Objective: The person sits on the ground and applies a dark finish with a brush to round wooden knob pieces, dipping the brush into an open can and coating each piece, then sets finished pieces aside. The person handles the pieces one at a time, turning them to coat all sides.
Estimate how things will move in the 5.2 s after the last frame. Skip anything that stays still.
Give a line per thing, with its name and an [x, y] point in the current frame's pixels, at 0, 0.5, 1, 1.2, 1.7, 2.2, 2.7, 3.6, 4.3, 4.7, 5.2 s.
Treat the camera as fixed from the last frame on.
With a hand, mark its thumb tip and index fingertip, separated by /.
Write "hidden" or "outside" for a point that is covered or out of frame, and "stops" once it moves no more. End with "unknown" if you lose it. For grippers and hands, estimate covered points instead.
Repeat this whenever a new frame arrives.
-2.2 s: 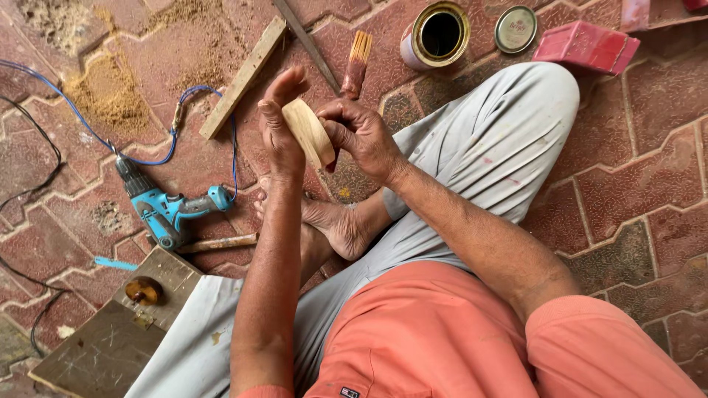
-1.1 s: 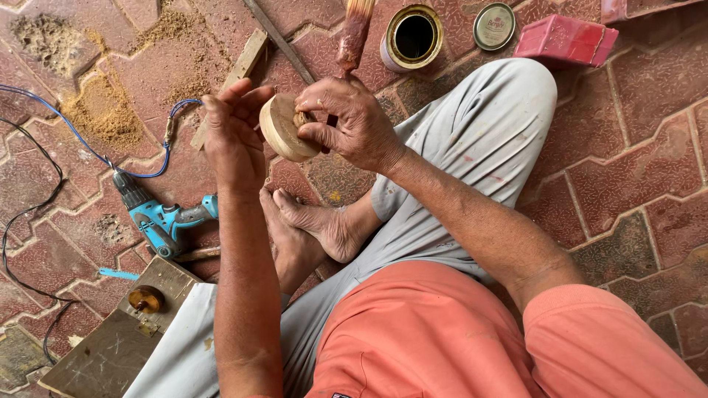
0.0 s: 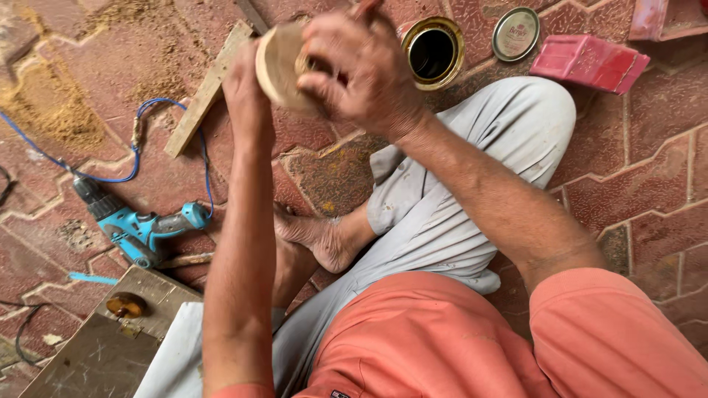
round wooden disc with hub: [288, 66] outside [315, 99] [301, 115] [293, 137] [288, 145] [292, 143] [304, 124] [297, 119] [284, 114] [287, 119]
red-handled paintbrush: [361, 20] [368, 30] [375, 40] [365, 61] [345, 90] [350, 77] [344, 73] [385, 42] [377, 80] [344, 70] [333, 77]
left hand: [257, 48]/[275, 35] outside [256, 110]/[259, 88] [300, 157]/[305, 134] [299, 165]/[296, 156] [224, 119]/[225, 114] [285, 184]/[286, 144] [276, 138]/[293, 106] [276, 127]/[291, 100] [254, 113]/[279, 103] [259, 118]/[284, 100]
right hand: [304, 88]/[315, 55] [371, 14]/outside [319, 114]/[328, 91] [311, 130]/[317, 109] [304, 158]/[304, 136] [293, 161]/[302, 137] [297, 156]/[302, 127] [329, 88]/[330, 62] [317, 131]/[319, 118] [305, 129]/[303, 108] [299, 159]/[293, 82]

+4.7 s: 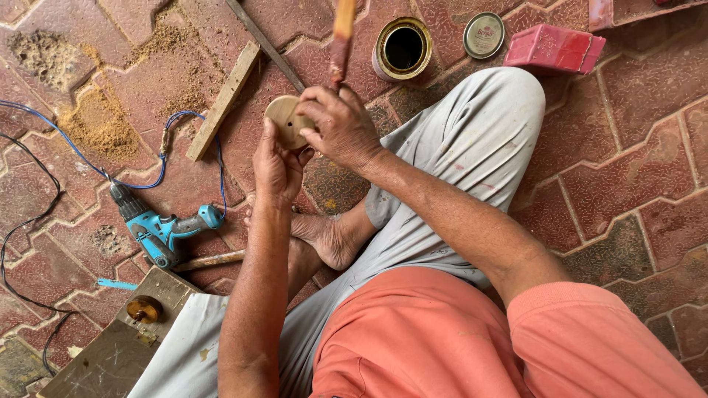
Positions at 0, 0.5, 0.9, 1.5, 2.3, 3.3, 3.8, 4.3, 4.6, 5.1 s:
round wooden disc with hub: [289, 122] [292, 128] [298, 123] [290, 181] [308, 149] [315, 144] [287, 112] [283, 97] [286, 98] [285, 116]
red-handled paintbrush: [336, 77] [329, 87] [330, 81] [317, 137] [354, 102] [360, 104] [317, 105] [284, 145] [293, 143] [294, 159]
long flat metal file: [267, 46] [267, 46] [267, 46] [267, 46] [260, 37] [197, 47] stops
long steel nail: hidden hidden hidden hidden hidden [261, 50] [218, 70] [270, 133] [271, 137] hidden
left hand: [263, 123]/[287, 117] [268, 129]/[291, 117] [265, 139]/[313, 131] [365, 185]/[363, 172] [312, 93]/[294, 79] [264, 63]/[260, 65] [218, 86]/[215, 74] [256, 148]/[253, 139] [258, 154]/[254, 147] [292, 146]/[262, 130]
right hand: [305, 131]/[302, 112] [303, 162]/[295, 92] [305, 158]/[294, 86] [301, 214]/[284, 151] [311, 192]/[311, 113] [317, 185]/[318, 108] [320, 131]/[289, 92] [339, 87]/[260, 94] [337, 95]/[269, 99] [331, 111]/[277, 117]

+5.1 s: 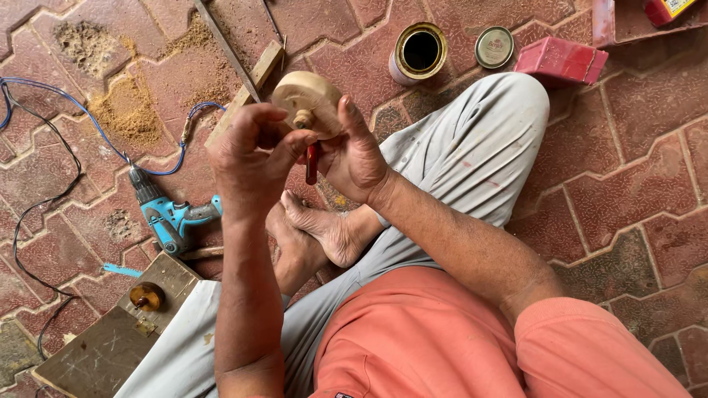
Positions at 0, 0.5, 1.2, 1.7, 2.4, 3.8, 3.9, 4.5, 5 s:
round wooden disc with hub: [308, 105] [309, 102] [313, 128] [308, 134] [316, 76] [465, 38] [466, 35] [459, 29] [458, 30]
red-handled paintbrush: [312, 146] [315, 145] [348, 93] [348, 105] [353, 83] [362, 55] [375, 57] [389, 49] [377, 45]
left hand: [312, 132]/[286, 114] [295, 127]/[269, 103] [308, 146]/[283, 102] [304, 156]/[280, 104] [336, 134]/[317, 121] [370, 56]/[358, 42] [389, 64]/[380, 43] [398, 53]/[393, 43] [385, 42]/[376, 34]
right hand: [351, 101]/[298, 108] [358, 89]/[296, 106] [349, 141]/[304, 101] [327, 126]/[312, 124] [342, 79]/[330, 65] [472, 46]/[476, 28] [467, 48]/[472, 29] [470, 36]/[468, 19] [467, 38]/[464, 21]

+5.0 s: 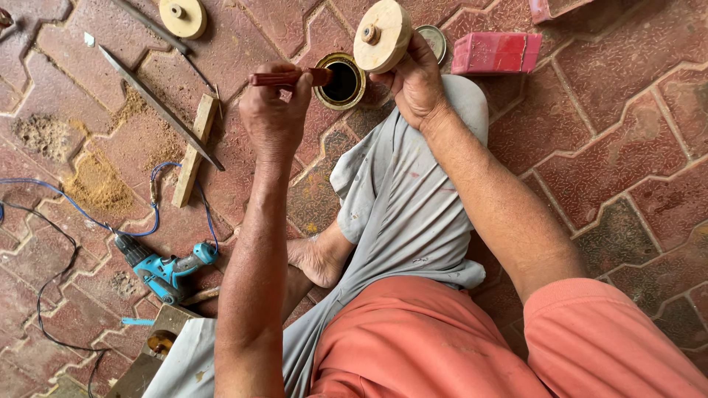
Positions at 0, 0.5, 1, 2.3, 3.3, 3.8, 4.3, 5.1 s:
round wooden disc with hub: [382, 36] [375, 40] [367, 47] [284, 111] [295, 127] [291, 140] [290, 141] [292, 158]
red-handled paintbrush: [297, 78] [302, 95] [254, 102] [229, 232] [199, 246] [184, 237] [134, 244] [168, 235]
left hand: [305, 73]/[292, 68] [311, 91]/[298, 84] [260, 99]/[247, 95] [241, 205]/[226, 215] [216, 230]/[196, 238] [194, 221]/[178, 230] [158, 219]/[144, 226] [177, 215]/[158, 224]
right hand: [392, 43]/[387, 24] [388, 46]/[382, 29] [381, 48]/[372, 32] [304, 118]/[285, 100] [306, 144]/[301, 118] [301, 163]/[293, 134] [302, 160]/[295, 139] [300, 169]/[293, 144]

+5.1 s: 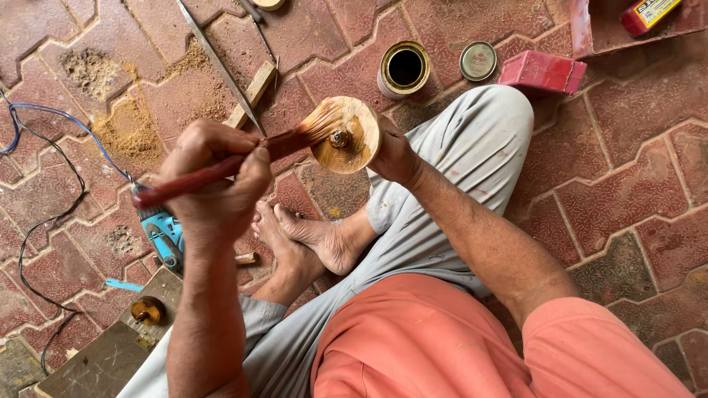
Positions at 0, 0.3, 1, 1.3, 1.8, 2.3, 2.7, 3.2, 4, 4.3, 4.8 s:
round wooden disc with hub: [344, 135] [341, 134] [346, 144] [357, 142] [453, 70] [454, 63] [447, 64] [432, 73] [409, 97] stops
red-handled paintbrush: [243, 161] [212, 162] [205, 168] [212, 151] [352, 77] [375, 69] [356, 65] [354, 77] [374, 100] [392, 115] [378, 131]
left hand: [255, 145]/[239, 147] [233, 148]/[219, 154] [248, 147]/[231, 151] [247, 128]/[232, 130] [365, 76]/[359, 69] [385, 62]/[383, 60] [366, 59]/[358, 57] [367, 71]/[361, 66] [403, 98]/[397, 89] [417, 105]/[412, 99] [400, 128]/[393, 118]
right hand: [349, 148]/[349, 122] [344, 147]/[345, 124] [356, 151]/[354, 130] [365, 149]/[364, 126] [473, 72]/[444, 62] [471, 67]/[446, 64] [466, 68]/[440, 63] [454, 69]/[431, 58] [410, 107]/[418, 78] [411, 105]/[412, 83] [411, 104]/[426, 70]

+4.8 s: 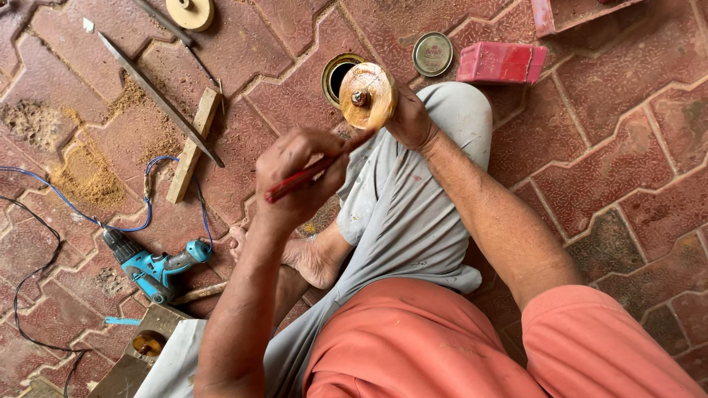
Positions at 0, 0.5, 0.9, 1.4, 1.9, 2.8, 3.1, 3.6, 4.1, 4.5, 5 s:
round wooden disc with hub: [367, 96] [366, 104] [363, 106] [354, 108] [332, 126] [325, 122] [317, 124] [323, 114] [336, 104] [325, 120] [315, 122]
red-handled paintbrush: [321, 165] [294, 157] [284, 112] [269, 133] [253, 162] [284, 212] [258, 201] [286, 200] [289, 212] [279, 185] [254, 195]
left hand: [345, 156]/[333, 150] [317, 152]/[306, 144] [295, 107]/[283, 106] [277, 124]/[268, 123] [274, 146]/[264, 148] [295, 197]/[288, 201] [269, 183]/[258, 190] [292, 187]/[286, 193] [303, 201]/[301, 201] [291, 163]/[282, 168] [273, 170]/[259, 173]
right hand: [369, 106]/[378, 69] [371, 109]/[368, 81] [370, 111]/[366, 83] [366, 98]/[347, 89] [343, 125]/[351, 123] [340, 115]/[345, 118] [328, 117]/[332, 119] [337, 106]/[336, 112] [352, 95]/[334, 107] [341, 114]/[333, 124] [328, 123]/[326, 120]

